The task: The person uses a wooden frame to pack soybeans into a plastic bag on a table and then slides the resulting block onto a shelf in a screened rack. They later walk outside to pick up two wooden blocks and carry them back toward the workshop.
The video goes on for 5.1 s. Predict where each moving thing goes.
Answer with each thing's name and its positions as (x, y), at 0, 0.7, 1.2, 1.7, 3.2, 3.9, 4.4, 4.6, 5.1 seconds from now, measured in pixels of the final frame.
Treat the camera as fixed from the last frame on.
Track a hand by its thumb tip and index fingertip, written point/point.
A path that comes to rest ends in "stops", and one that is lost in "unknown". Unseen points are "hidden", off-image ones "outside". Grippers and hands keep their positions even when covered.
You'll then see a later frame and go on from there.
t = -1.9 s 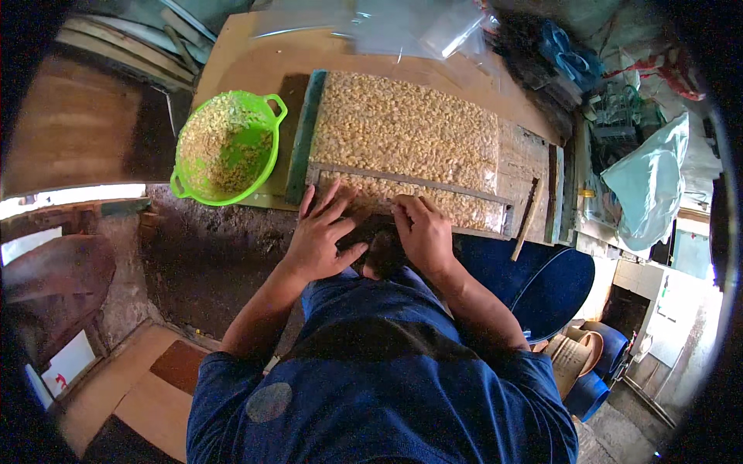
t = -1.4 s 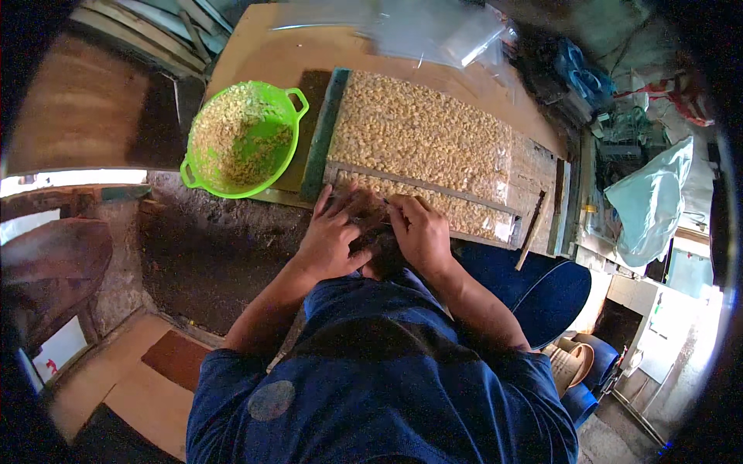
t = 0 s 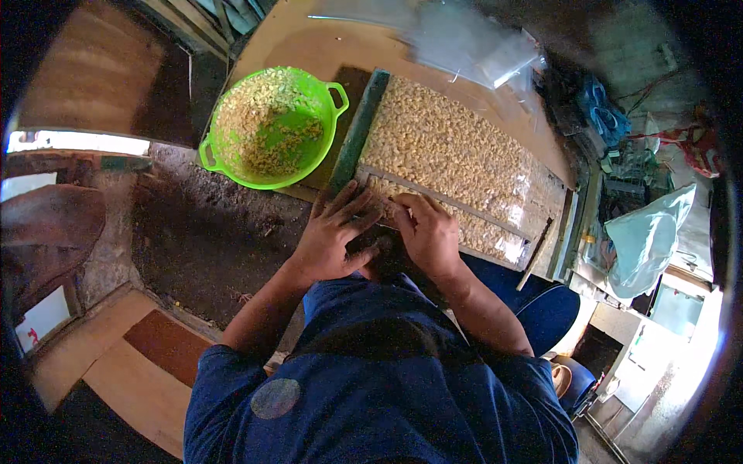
small piercing tool: (390, 198) (407, 202) (501, 249) (517, 246) (520, 267) (507, 253) (520, 271) (519, 287) (555, 288)
left hand: (373, 250)/(380, 212) (376, 250)/(379, 209) (430, 264)/(437, 223) (432, 265)/(443, 225) (404, 252)/(403, 205) (277, 209)/(280, 203) (262, 185)/(230, 174) (264, 179)/(245, 169) (253, 185)/(231, 176)
right hand: (401, 210)/(402, 199) (415, 212)/(416, 204) (502, 258)/(505, 253) (518, 251)/(520, 247) (519, 273)/(522, 269) (515, 258)/(518, 253) (523, 280)/(523, 276) (522, 296)/(521, 292) (553, 294)/(554, 292)

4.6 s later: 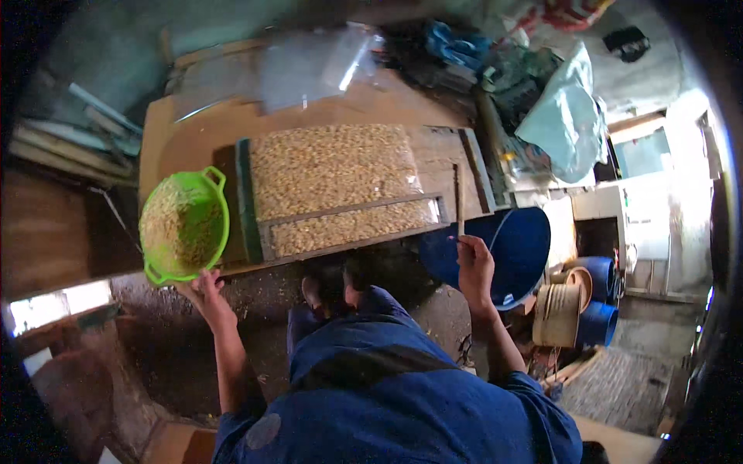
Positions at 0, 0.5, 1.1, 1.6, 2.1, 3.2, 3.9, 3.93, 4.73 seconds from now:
small piercing tool: (453, 238) (499, 215) (504, 188) (502, 187) (504, 187) hidden hidden hidden hidden
wooden stick: (461, 202) (461, 202) (461, 202) (461, 202) (461, 202) (462, 121) (386, 70) (381, 71) (397, 73)
left hand: (202, 272)/(187, 271) (198, 281)/(180, 282) (237, 318)/(212, 319) (263, 316)/(236, 321) (265, 328)/(240, 327) (278, 343)/(254, 341) (321, 393)/(302, 410) (323, 394)/(304, 411) (276, 272)/(243, 266)
right hand: (462, 243)/(460, 240) (503, 222)/(502, 219) (505, 191)/(504, 189) (506, 190)/(504, 189) (514, 188)/(513, 186) (452, 150)/(453, 157) (387, 93)/(381, 96) (386, 94)/(381, 97) (458, 279)/(447, 266)

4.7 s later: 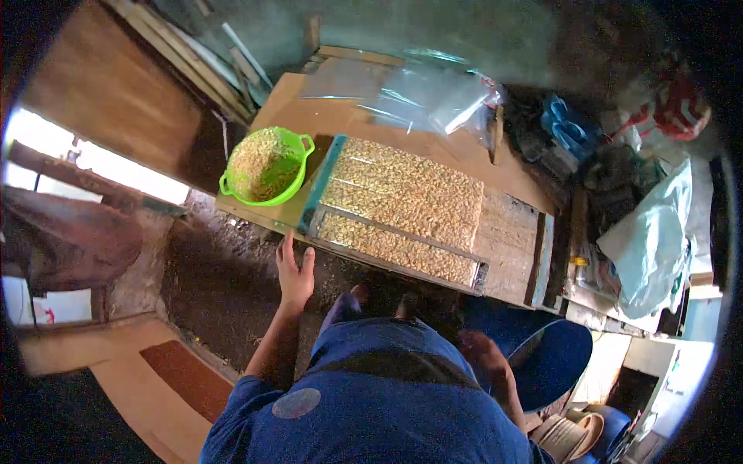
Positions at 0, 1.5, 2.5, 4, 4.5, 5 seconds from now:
long wooden mold frame: (397, 246) (396, 269) (391, 276) (386, 278) (386, 279) (377, 296)
left hand: (312, 251)/(291, 231) (302, 263)/(295, 241) (307, 266)/(302, 247) (320, 223)/(314, 224) (308, 213)/(305, 214) (296, 268)/(299, 257)
right hand: (465, 353)/(464, 338) (491, 313)/(497, 302) (471, 309)/(478, 304) (472, 307)/(481, 307) (469, 310)/(480, 308) (465, 318)/(482, 311)

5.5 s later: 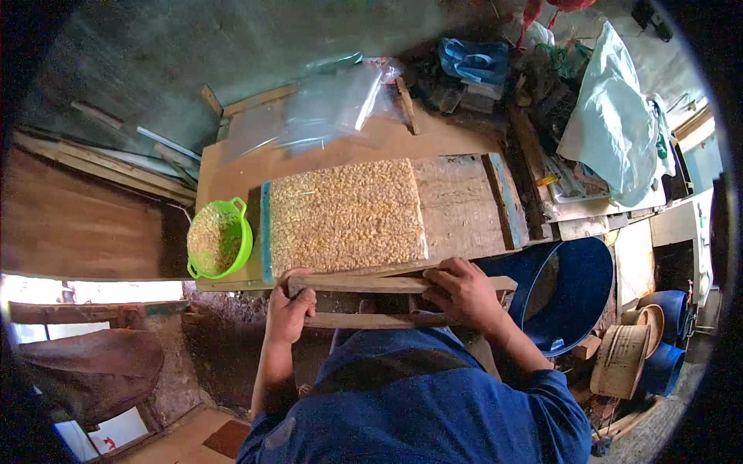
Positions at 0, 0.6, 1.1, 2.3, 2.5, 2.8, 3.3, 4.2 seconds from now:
long wooden mold frame: (395, 299) (454, 208) (432, 213) (319, 119) (332, 118) (356, 118) (337, 122) (337, 122)
left hand: (312, 290)/(306, 271) (315, 310)/(313, 304) (322, 358)/(324, 360) (302, 365)/(307, 366) (309, 372)/(314, 373) (308, 374)/(313, 375) (297, 349)/(300, 350) (256, 285)/(250, 283)
right hand: (436, 294)/(436, 271) (471, 217)/(478, 215) (452, 217)/(458, 208) (332, 103)/(336, 99) (345, 104)/(347, 102) (366, 107)/(369, 104) (332, 106)/(335, 96) (422, 343)/(417, 335)

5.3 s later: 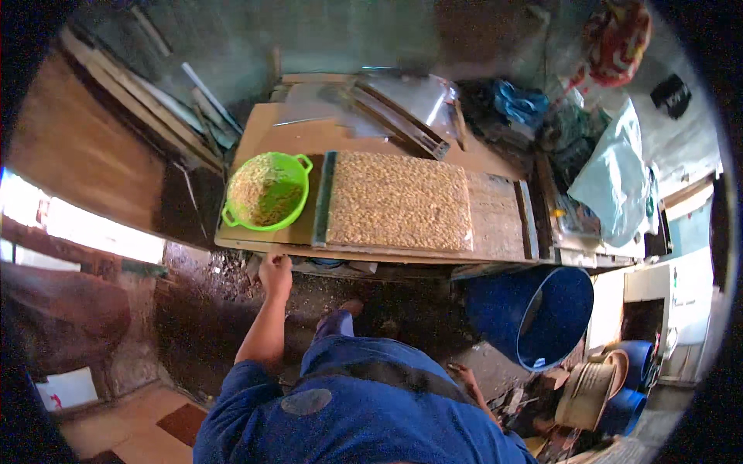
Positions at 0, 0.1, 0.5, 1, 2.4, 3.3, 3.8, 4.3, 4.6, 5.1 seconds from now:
wooden mesh door with black sheet: hidden hidden hidden outside outside outside outside outside outside (532, 445)
left hand: (287, 255)/(284, 255) (288, 263)/(286, 261) (242, 197)/(239, 197) (361, 278)/(360, 272) (386, 376)/(390, 362) (394, 364)/(395, 351) (417, 440)/(427, 435) outside outside/(476, 462) (525, 425)/(538, 402)
right hand: (449, 365)/(448, 362) (451, 364)/(449, 363) (448, 343)/(445, 340) (396, 406)/(396, 392) outside outside outside outside (353, 462)/(348, 460) (314, 443)/(307, 438)

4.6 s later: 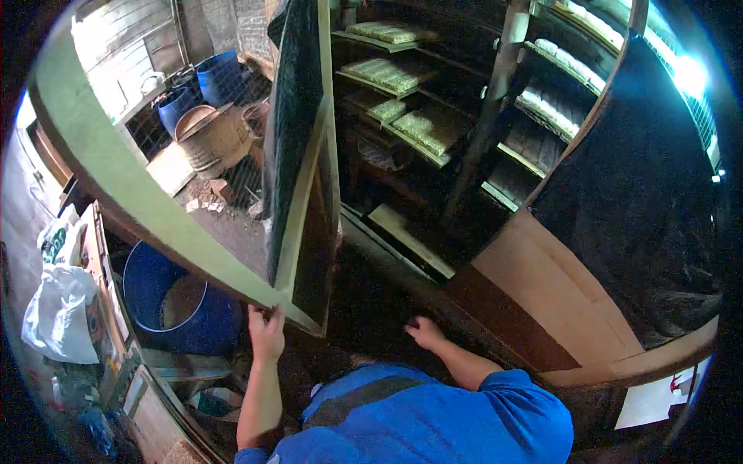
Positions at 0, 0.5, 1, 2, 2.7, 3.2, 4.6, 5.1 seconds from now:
wooden mesh door with black sheet: (273, 186) (250, 189) (238, 183) stops
left hand: (278, 306)/(267, 293) (204, 290)/(190, 287) (235, 339)/(220, 330) outside outside outside outside outside
right hand: (404, 327)/(410, 324) (433, 346)/(437, 350) (424, 327)/(428, 332) (308, 348)/(312, 342) (181, 404)/(191, 408) (180, 412)/(187, 415) (176, 407)/(180, 411) (195, 401)/(200, 405)

